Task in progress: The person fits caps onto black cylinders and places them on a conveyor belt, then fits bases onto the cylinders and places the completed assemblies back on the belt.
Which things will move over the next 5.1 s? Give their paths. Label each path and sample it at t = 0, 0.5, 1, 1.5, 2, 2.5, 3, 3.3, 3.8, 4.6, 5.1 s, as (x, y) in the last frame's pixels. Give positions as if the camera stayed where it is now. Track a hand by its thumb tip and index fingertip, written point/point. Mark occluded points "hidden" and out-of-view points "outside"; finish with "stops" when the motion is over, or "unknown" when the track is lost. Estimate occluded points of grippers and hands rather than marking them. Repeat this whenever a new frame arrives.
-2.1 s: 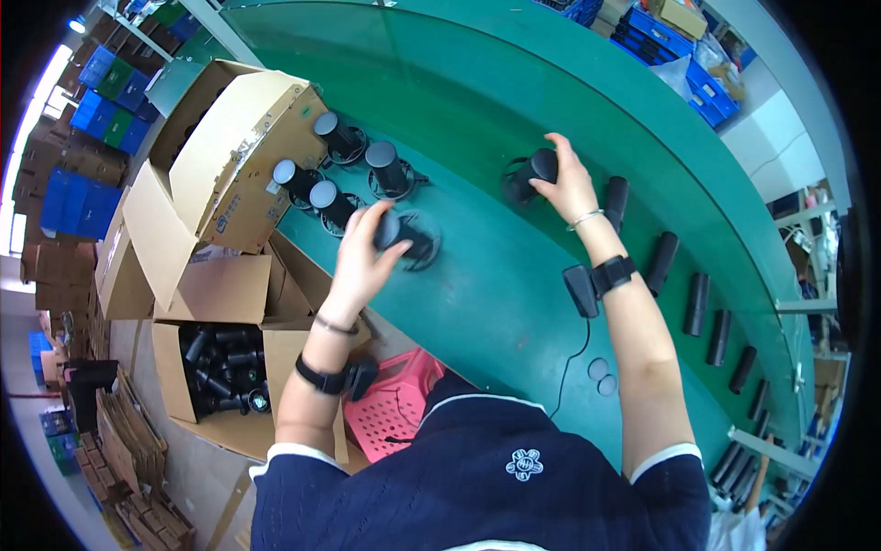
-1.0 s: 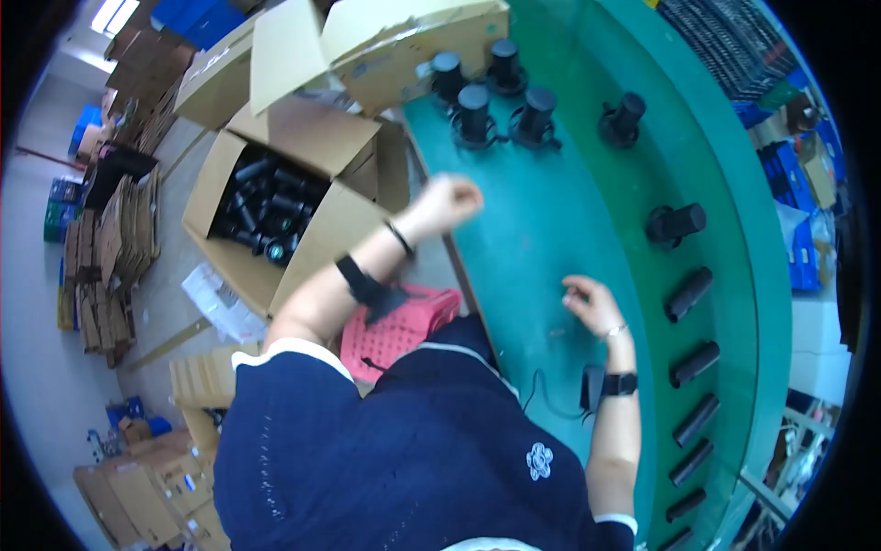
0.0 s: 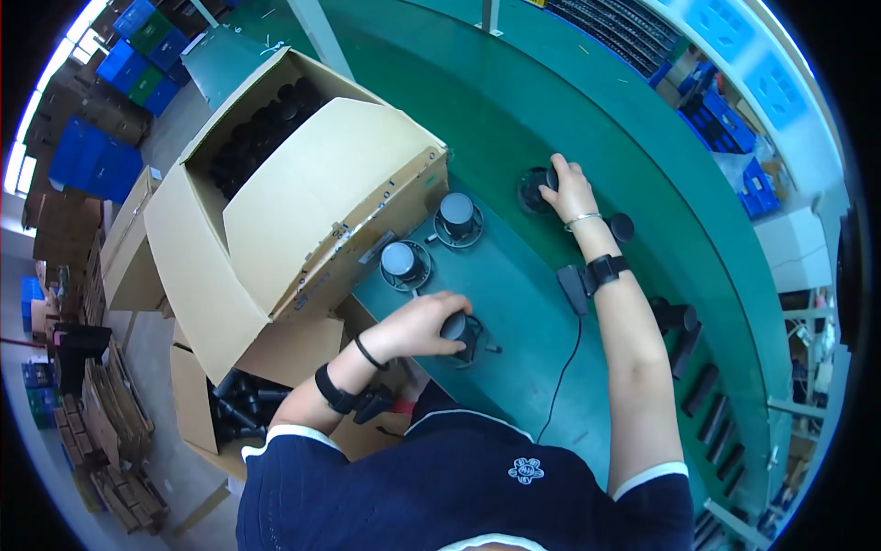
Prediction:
black cylinder with ring base: (540, 187) (577, 200) stops
black cylinder with ring base: (463, 335) (437, 338) (426, 343) (421, 346) (460, 52) (433, 89) (442, 85) stops
black cylinder with ring base: (457, 219) (467, 207) (497, 137) (505, 135) stops
black cylinder with ring base: (403, 263) (403, 263) (403, 263) (421, 265) (561, 314) (523, 279) (482, 218) (492, 255) stops
left hand: (461, 346)/(467, 312) (438, 347)/(445, 316) (425, 351)/(430, 321) (418, 355)/(435, 315) (472, 39)/(463, 13) (435, 70)/(436, 60) (490, 84)/(498, 64) (547, 344)/(582, 321) (651, 507)/(661, 486) outside (579, 510)/(586, 504)
right hand: (544, 193)/(552, 165) (475, 208)/(471, 171) (504, 126)/(512, 100) (432, 282)/(413, 252) (569, 333)/(585, 297) (522, 297)/(535, 258) (474, 260)/(486, 212) (549, 399)/(564, 381) (530, 549)/(540, 548) outside (521, 536)/(523, 535)

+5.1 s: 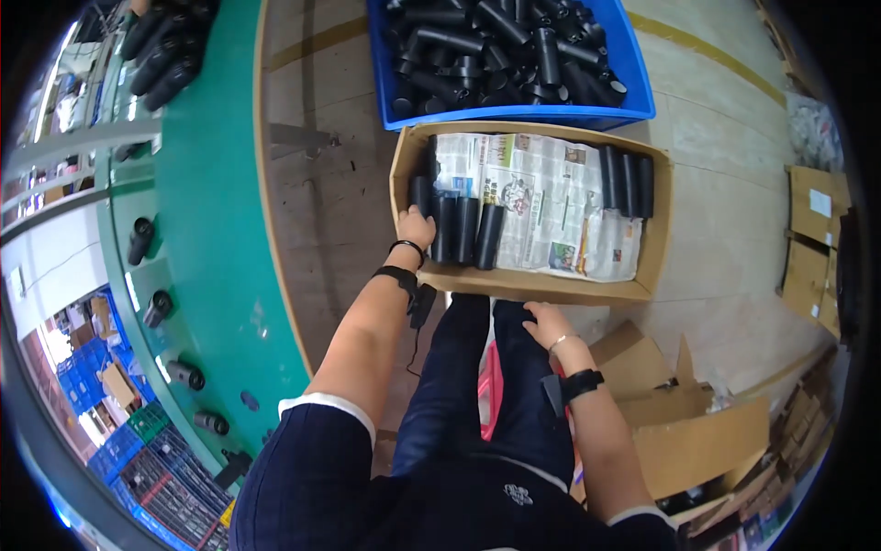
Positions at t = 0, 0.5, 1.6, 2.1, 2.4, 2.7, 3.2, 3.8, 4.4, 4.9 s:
bunch of four black cylinders: (456, 227) (465, 233) (476, 233) (513, 242) (348, 299) (203, 381) (225, 354) stops
left hand: (430, 218)/(416, 209) (426, 214)/(410, 184) (464, 219)/(452, 214) (509, 264)/(489, 214) (345, 367)/(329, 264) (188, 388)/(211, 352) (223, 388)/(237, 368) (238, 386)/(230, 401) (591, 181)/(583, 180) (619, 191)/(607, 182)
right hand: (526, 322)/(527, 305) (492, 250)/(510, 234) (494, 243)/(494, 227) (528, 271)/(521, 245) (403, 334)/(384, 238) (201, 378)/(187, 327) (219, 312)/(207, 269) (406, 265)/(400, 241) (638, 200)/(652, 191) (622, 199)/(634, 179)

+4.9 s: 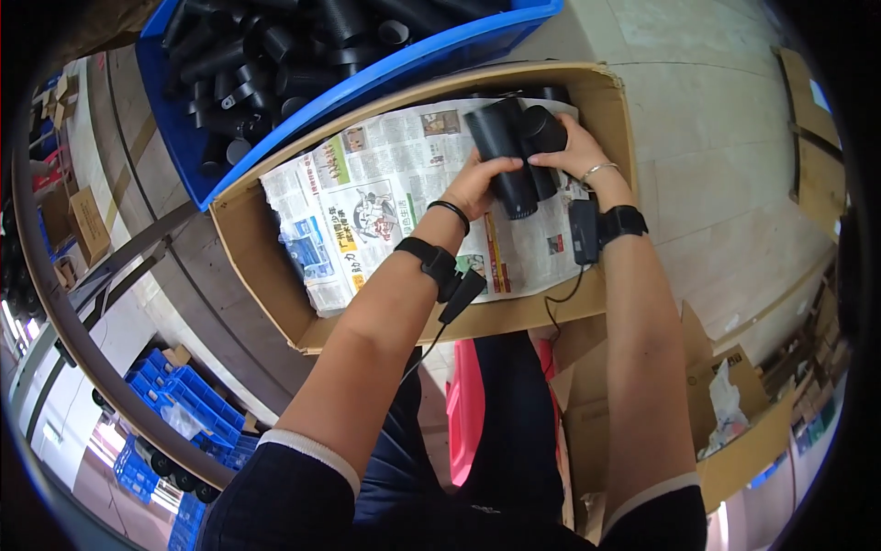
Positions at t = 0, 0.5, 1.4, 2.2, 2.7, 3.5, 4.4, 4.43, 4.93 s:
bunch of three black cylinders: (518, 152) (430, 312) (236, 527) (233, 500) hidden hidden hidden hidden hidden
black cylinder: hidden hidden hidden (251, 491) (234, 535) outside outside stops
left hand: (517, 157)/(503, 138) (435, 334)/(431, 280) (240, 532)/(235, 511) (256, 500)/(251, 482) (242, 539)/(231, 521) outside outside outside outside
right hand: (533, 159)/(552, 115) (486, 310)/(483, 250) (227, 530)/(225, 502) (211, 493)/(179, 476) (247, 549)/(218, 534) outside outside stops

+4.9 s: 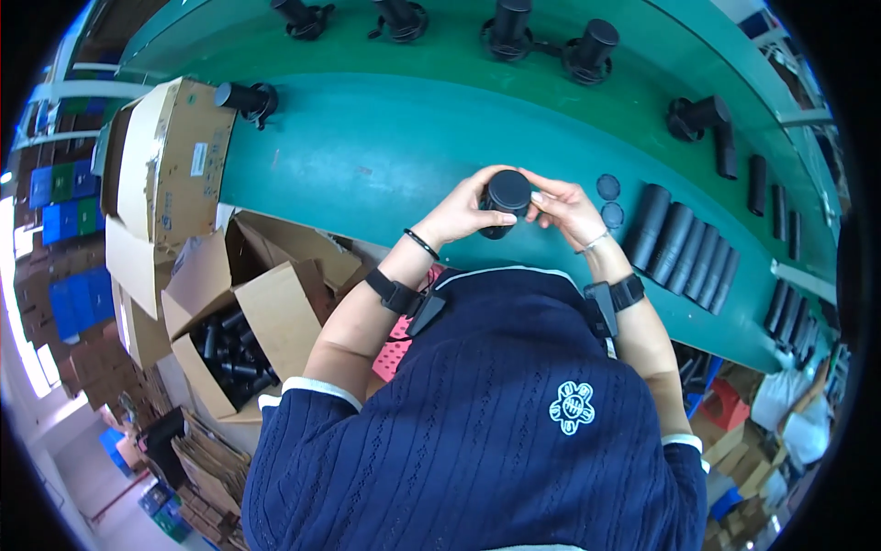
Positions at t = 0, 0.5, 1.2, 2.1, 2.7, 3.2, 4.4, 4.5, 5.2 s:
black cylinder: (504, 200) (499, 208) (279, 103) (353, 132) stops
black cylinder: (647, 226) (647, 226) (647, 226) (600, 193) (528, 178) (510, 177) (501, 184) (501, 184) (488, 159)
left hand: (516, 221)/(516, 171) (502, 236)/(509, 183) (287, 86)/(262, 89) (458, 131)/(444, 95) (518, 205)/(517, 161) (507, 192)/(500, 158) (511, 183)/(512, 151) (506, 177)/(512, 149) (494, 166)/(493, 132)
right hand: (534, 194)/(520, 173) (525, 211)/(513, 187) (617, 223)/(612, 209) (588, 221)/(617, 180) (538, 174)/(524, 156) (515, 176)/(500, 156) (535, 184)/(526, 161) (532, 191)/(524, 164) (511, 230)/(523, 182)

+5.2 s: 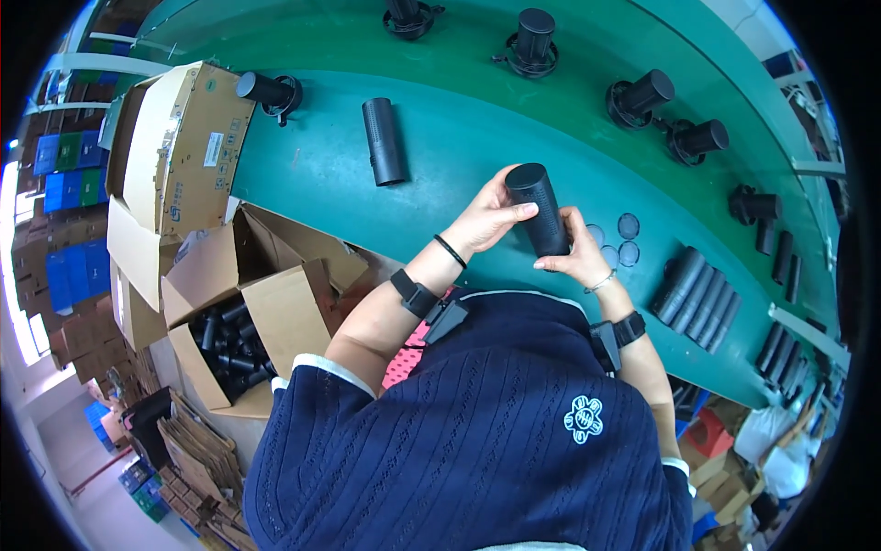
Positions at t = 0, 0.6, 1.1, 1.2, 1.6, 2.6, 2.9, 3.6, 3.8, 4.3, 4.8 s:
black cylinder: (538, 209) (453, 144) (424, 139) stops
black cylinder: (677, 284) (685, 272) (596, 229) (581, 227) (564, 231) (548, 228) (543, 230) (540, 239) (532, 245) (480, 147) (458, 125)
black cylinder: (694, 299) (694, 299) (694, 299) (694, 299) (694, 299) (694, 299) (694, 299) (694, 299) (694, 299) (694, 299) (657, 254)
left hand: (532, 204)/(533, 166) (469, 107)/(426, 93) (598, 257)/(606, 200) (583, 258)/(589, 203) (569, 259)/(564, 207) (560, 243)/(560, 203) (547, 232)/(554, 205) (543, 264)/(547, 219) (538, 271)/(542, 224) (502, 150)/(474, 129) (582, 225)/(587, 186)
right hand: (536, 265)/(552, 217) (663, 268)/(685, 264) (589, 257)/(611, 210) (591, 244)/(597, 208) (583, 220)/(572, 206) (568, 230)/(562, 196) (561, 234)/(550, 199) (532, 268)/(548, 212) (532, 273)/(542, 218) (645, 240)/(669, 217) (648, 274)/(677, 242)

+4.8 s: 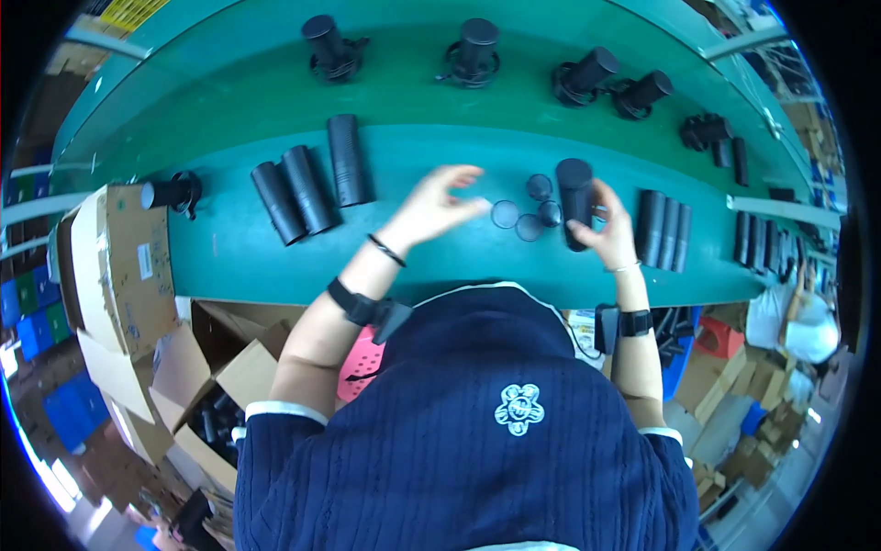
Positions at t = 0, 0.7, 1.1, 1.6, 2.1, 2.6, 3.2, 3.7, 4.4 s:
black cylinder: (575, 202) (453, 246) (458, 216) (457, 219) (455, 234) (455, 228) (445, 220) (447, 230) (447, 238)
left hand: (480, 210)/(474, 169) (466, 271)/(451, 216) (473, 242)/(455, 192) (473, 241)/(458, 199) (476, 251)/(470, 206) (475, 245)/(462, 206) (467, 248)/(454, 201) (457, 244)/(448, 210) (463, 257)/(451, 211)
right hand: (574, 226)/(593, 182) (474, 231)/(461, 215) (471, 237)/(467, 181) (464, 243)/(460, 190) (476, 243)/(468, 197) (465, 236)/(464, 197) (467, 229)/(456, 199) (461, 236)/(450, 207) (449, 265)/(447, 205)

